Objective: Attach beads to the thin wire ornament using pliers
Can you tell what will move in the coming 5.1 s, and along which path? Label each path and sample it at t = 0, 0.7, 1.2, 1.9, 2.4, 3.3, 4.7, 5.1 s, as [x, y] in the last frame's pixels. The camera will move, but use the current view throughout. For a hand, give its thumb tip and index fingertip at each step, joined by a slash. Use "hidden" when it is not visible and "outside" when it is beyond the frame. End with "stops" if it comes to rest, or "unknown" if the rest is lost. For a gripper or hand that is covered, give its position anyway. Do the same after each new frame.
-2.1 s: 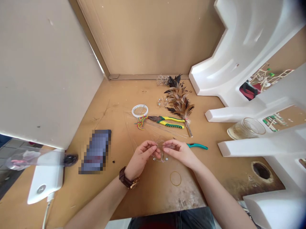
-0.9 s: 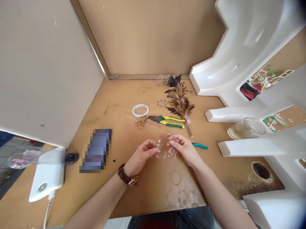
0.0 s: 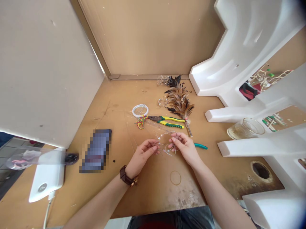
thin wire ornament with beads: [165, 144] [166, 143] [164, 143] [160, 151] [159, 155] [158, 157] [162, 154] [166, 143]
left hand: [157, 147]/[158, 143] [159, 150]/[157, 140] [155, 147]/[156, 143] [153, 143]/[156, 143] [156, 146]/[159, 147] [156, 148]/[156, 150] [155, 144]/[157, 144] [156, 145]/[156, 151]
right hand: [172, 138]/[172, 136] [173, 137]/[172, 136] [171, 139]/[172, 137] [166, 146]/[165, 142] [163, 151]/[163, 149] [162, 152]/[162, 153] [170, 142]/[168, 143] [177, 136]/[175, 136]

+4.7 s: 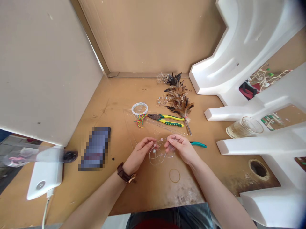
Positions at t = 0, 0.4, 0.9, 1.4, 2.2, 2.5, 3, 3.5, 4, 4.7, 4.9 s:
thin wire ornament with beads: [161, 152] [165, 141] [164, 140] [165, 140] [165, 139] [164, 141] [163, 143] [164, 146] [164, 144] stops
left hand: [154, 142]/[156, 142] [156, 143]/[155, 149] [154, 145]/[153, 145] [153, 145]/[152, 145] [156, 146]/[154, 147] [157, 147]/[157, 146] [154, 146]/[156, 145] [157, 148]/[158, 150] [156, 149]/[158, 151] stops
right hand: [169, 140]/[168, 141] [176, 134]/[174, 134] [176, 134]/[175, 135] [177, 135]/[176, 135] [171, 137]/[164, 140] [166, 143]/[163, 141] [164, 154]/[159, 140] [161, 148]/[159, 145] [159, 148]/[160, 148] stops

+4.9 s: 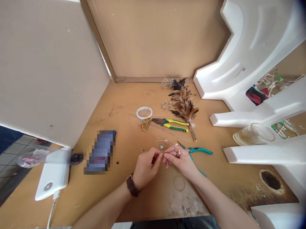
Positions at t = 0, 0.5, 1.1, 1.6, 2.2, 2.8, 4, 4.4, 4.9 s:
thin wire ornament with beads: [169, 148] [170, 148] [163, 159] [169, 151] [169, 149] [165, 158] [170, 150] [170, 153] [169, 153]

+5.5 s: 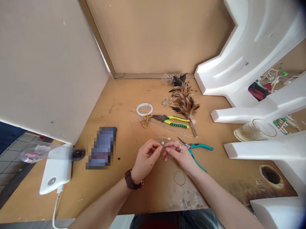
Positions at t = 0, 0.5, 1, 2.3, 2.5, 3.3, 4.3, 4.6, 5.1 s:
thin wire ornament with beads: [170, 144] [171, 145] [162, 147] [161, 160] [162, 161] [162, 161] [163, 159] [163, 157] [165, 155]
teal-handled needle-nose pliers: [193, 148] [193, 148] [193, 148] [189, 160] [189, 160] [188, 161] [186, 164] [187, 164] [186, 155]
left hand: [162, 148]/[163, 150] [162, 148]/[162, 149] [158, 145]/[158, 147] [163, 152]/[160, 156] [163, 152]/[160, 157] [163, 154]/[161, 157] [157, 148]/[156, 152] [158, 147]/[157, 151] [160, 148]/[159, 152]
right hand: [166, 148]/[165, 147] [168, 148]/[165, 145] [179, 153]/[179, 148] [196, 163]/[191, 156] [197, 164]/[193, 158] [197, 163]/[192, 157] [191, 170]/[188, 158] [190, 173]/[186, 159] [189, 170]/[176, 159]

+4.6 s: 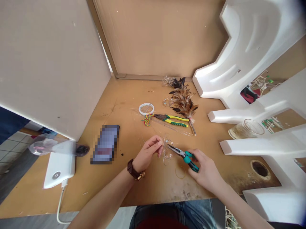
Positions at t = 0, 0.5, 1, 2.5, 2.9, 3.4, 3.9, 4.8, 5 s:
thin wire ornament with beads: [167, 150] [169, 149] [169, 149] [172, 148] [172, 144] [174, 151] [168, 148] [170, 146] [170, 144]
teal-handled needle-nose pliers: [188, 158] [187, 149] [186, 153] [190, 149] [194, 143] [190, 140] [194, 138] stops
left hand: [162, 142]/[161, 146] [164, 143]/[163, 146] [158, 139]/[158, 141] [168, 145]/[169, 146] [165, 143]/[167, 146] [166, 146]/[167, 148] [164, 140]/[164, 141] [166, 143]/[166, 138] [164, 141]/[164, 136]
right hand: [191, 166]/[186, 153] [190, 162]/[178, 153] [185, 162]/[177, 151] [192, 161]/[181, 147] [191, 150]/[188, 141] [187, 143]/[182, 138] [181, 139]/[176, 143] [179, 143]/[176, 141] [180, 140]/[175, 139]

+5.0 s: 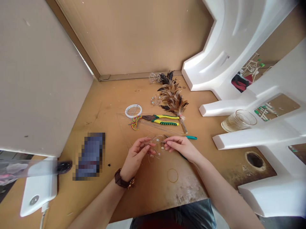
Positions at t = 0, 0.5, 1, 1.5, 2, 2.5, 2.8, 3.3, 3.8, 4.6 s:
thin wire ornament with beads: [157, 148] [157, 151] [158, 150] [160, 160] [161, 162] [159, 163] [158, 163] [161, 159] stops
left hand: [149, 146]/[150, 140] [150, 146]/[153, 142] [146, 145]/[151, 141] [151, 149]/[157, 146] [155, 150]/[157, 148] [156, 151]/[155, 153] [155, 149]/[154, 152] [153, 148]/[154, 150] [153, 150]/[150, 153] [152, 149]/[153, 153]
right hand: [167, 142]/[163, 142] [166, 144]/[162, 142] [168, 140]/[165, 139] [165, 150]/[161, 147] [163, 150]/[163, 148] [161, 153]/[157, 146] [165, 145]/[156, 145] [164, 143]/[160, 147] stops

